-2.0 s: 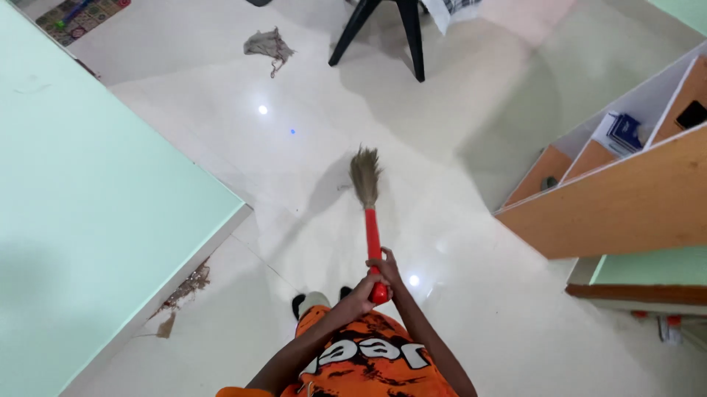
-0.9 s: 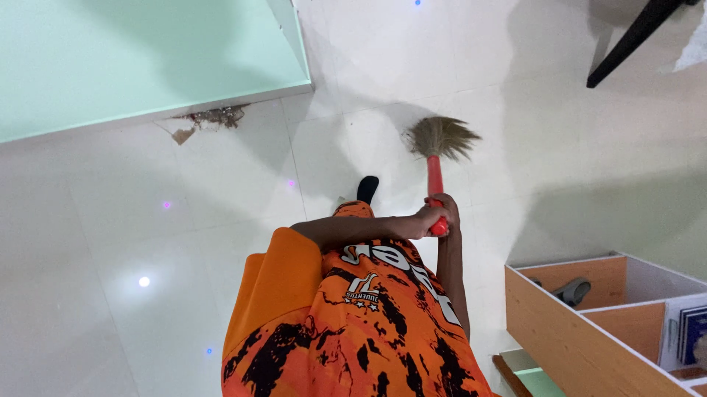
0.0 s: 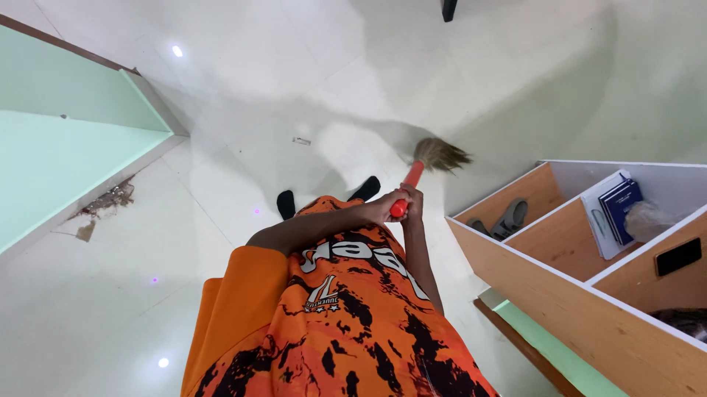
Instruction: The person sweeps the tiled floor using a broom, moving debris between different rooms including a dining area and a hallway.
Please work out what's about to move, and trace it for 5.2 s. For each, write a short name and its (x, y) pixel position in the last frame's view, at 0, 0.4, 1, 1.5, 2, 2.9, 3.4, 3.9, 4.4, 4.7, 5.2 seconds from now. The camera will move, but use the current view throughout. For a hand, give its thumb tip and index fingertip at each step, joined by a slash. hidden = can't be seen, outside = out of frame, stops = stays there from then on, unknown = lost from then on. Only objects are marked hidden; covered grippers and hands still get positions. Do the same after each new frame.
grass broom with red handle: (415, 172) (391, 130) (502, 110) (559, 77) (488, 61) (549, 11) (464, 54) (423, 8) outside (397, 9) (362, 56)
left hand: (409, 198)/(408, 204) (415, 162)/(418, 169) (519, 165)/(501, 187) (562, 101)/(546, 117) (512, 67)/(509, 81) (594, 55)/(583, 60) (491, 55)/(487, 59) (471, 18)/(479, 19) (459, 1)/(466, 10) (427, 16)/(432, 20) (401, 18)/(408, 20)
right hand: (405, 182)/(401, 186) (399, 154)/(400, 151) (511, 152)/(505, 144) (554, 92)/(547, 95) (504, 69)/(500, 80) (588, 45)/(557, 43) (482, 57)/(473, 68) (473, 14)/(454, 34) (457, 17)/(442, 5) (427, 26)/(420, 40) (410, 24)/(417, 45)

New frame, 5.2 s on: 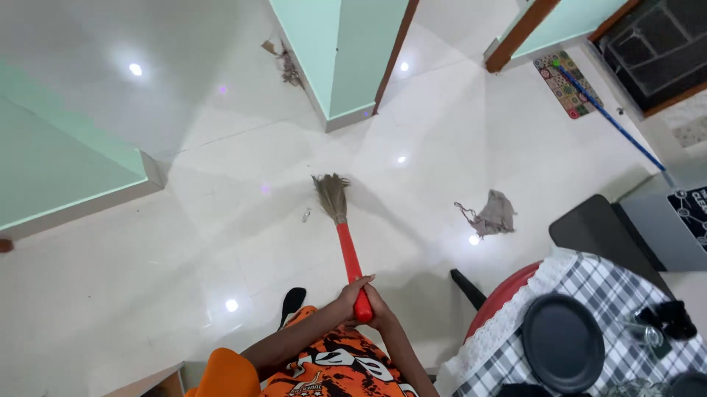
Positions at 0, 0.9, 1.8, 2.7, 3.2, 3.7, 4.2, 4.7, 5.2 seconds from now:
grass broom with red handle: (346, 237) (434, 259) (342, 214) (310, 192) (380, 205) (325, 176) (306, 136) (327, 160) (304, 103)
left hand: (369, 272)/(371, 286) (418, 324)/(414, 321) (352, 269)/(352, 267) (324, 239)/(325, 240) (356, 259)/(356, 257) (334, 203)/(338, 207) (335, 195)/(329, 193) (354, 169)/(347, 171) (333, 143)/(329, 144)
right hand: (364, 280)/(350, 290) (419, 297)/(396, 304) (348, 250)/(334, 259) (318, 225)/(309, 234) (355, 241)/(344, 246) (327, 194)/(323, 208) (323, 182)/(319, 201) (344, 168)/(337, 173) (320, 135)/(318, 152)

